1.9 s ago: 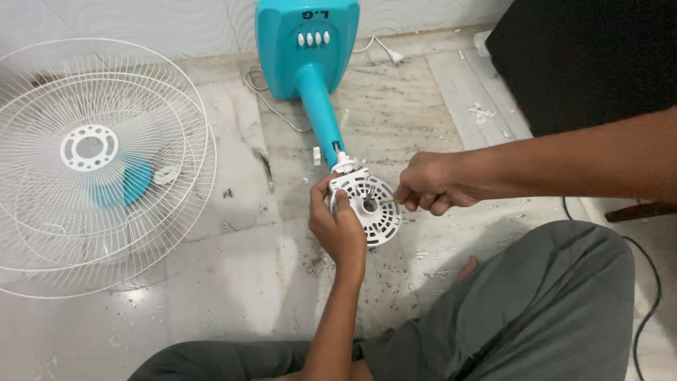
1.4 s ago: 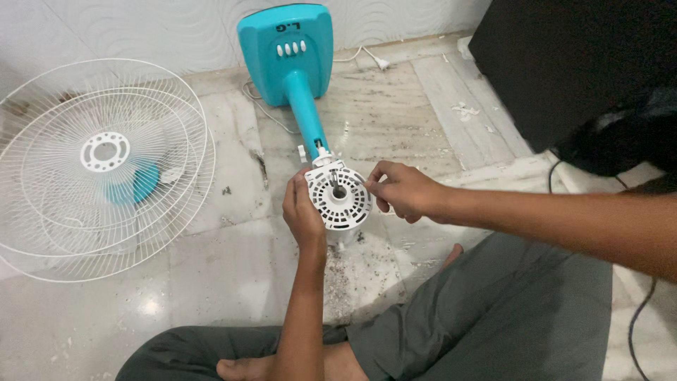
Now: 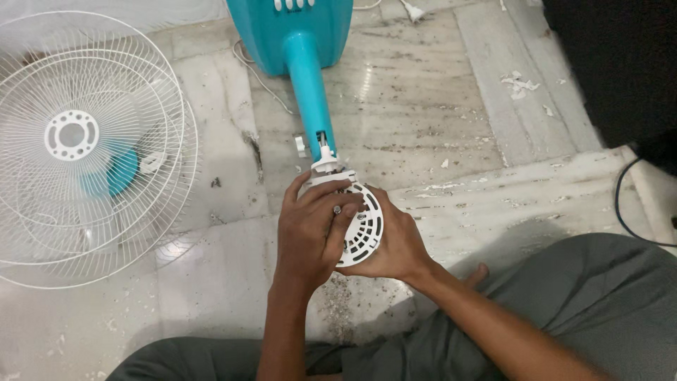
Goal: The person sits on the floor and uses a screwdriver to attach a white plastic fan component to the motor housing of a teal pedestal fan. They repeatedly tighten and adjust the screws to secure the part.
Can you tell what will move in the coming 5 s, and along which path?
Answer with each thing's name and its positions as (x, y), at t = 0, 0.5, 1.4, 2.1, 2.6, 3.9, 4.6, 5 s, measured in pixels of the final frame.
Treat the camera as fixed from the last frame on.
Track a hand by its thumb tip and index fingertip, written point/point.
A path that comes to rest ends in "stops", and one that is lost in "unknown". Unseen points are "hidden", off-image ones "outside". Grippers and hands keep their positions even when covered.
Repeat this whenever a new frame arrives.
yellow-handled screwdriver: hidden hidden hidden (386, 224) (386, 226) (415, 236) (391, 243) (386, 253)
round white slotted motor cover: (344, 222) (344, 220) (345, 221) (339, 215) (338, 215) (336, 235) (345, 224) (349, 223)
left hand: (354, 203)/(359, 204) (352, 198)/(360, 202) (344, 205)/(345, 188) (214, 195)/(200, 188) (213, 194)/(209, 195) (352, 233)/(327, 206) (352, 207)/(355, 195) (357, 209)/(361, 202)
right hand: (334, 264)/(357, 187) (339, 260)/(363, 179) (336, 265)/(359, 182) (371, 228)/(366, 181) (372, 229)/(366, 186) (375, 231)/(374, 221) (372, 226)/(373, 217) (369, 233)/(371, 226)

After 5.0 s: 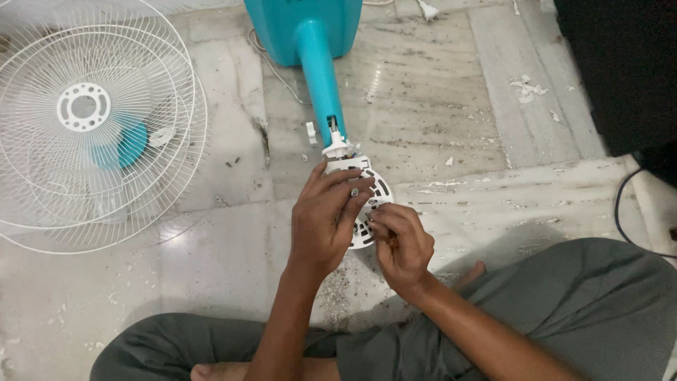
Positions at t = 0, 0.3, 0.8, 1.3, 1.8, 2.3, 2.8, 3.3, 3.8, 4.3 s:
yellow-handled screwdriver: (391, 239) (392, 237) (374, 237) (368, 237) (365, 239) (371, 237) (384, 238) (386, 230) (377, 234) (363, 231)
right hand: (376, 219)/(378, 212) (369, 221)/(372, 212) (370, 236)/(365, 220) (376, 233)/(361, 218) (377, 237)/(363, 225) (373, 236)/(362, 219) (368, 239)/(365, 221) (370, 231)/(364, 216) (367, 233)/(362, 216) (376, 232)/(359, 224)

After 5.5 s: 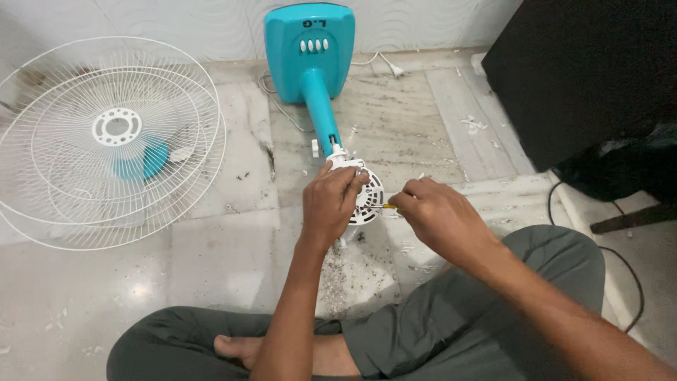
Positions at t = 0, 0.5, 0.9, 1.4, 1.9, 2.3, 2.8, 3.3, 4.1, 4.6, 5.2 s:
yellow-handled screwdriver: (387, 206) (379, 195) (380, 197) (378, 198) (375, 196) hidden hidden hidden hidden hidden hidden
left hand: (364, 172)/(358, 179) (367, 170)/(359, 181) (368, 170)/(355, 184) (368, 170)/(357, 183) (367, 170)/(356, 183) (363, 171)/(356, 182) (363, 173)/(353, 185) (363, 173)/(352, 187) (327, 161)/(328, 145) (336, 173)/(332, 162) (336, 172)/(333, 164)
right hand: (406, 213)/(395, 200) (403, 195)/(387, 187) (400, 196)/(388, 189) (400, 199)/(388, 193) (399, 198)/(387, 194) (396, 195)/(390, 192) (394, 192)/(398, 185) (375, 199)/(395, 195) (391, 196)/(387, 193) (387, 199)/(393, 191) (371, 207)/(390, 203)

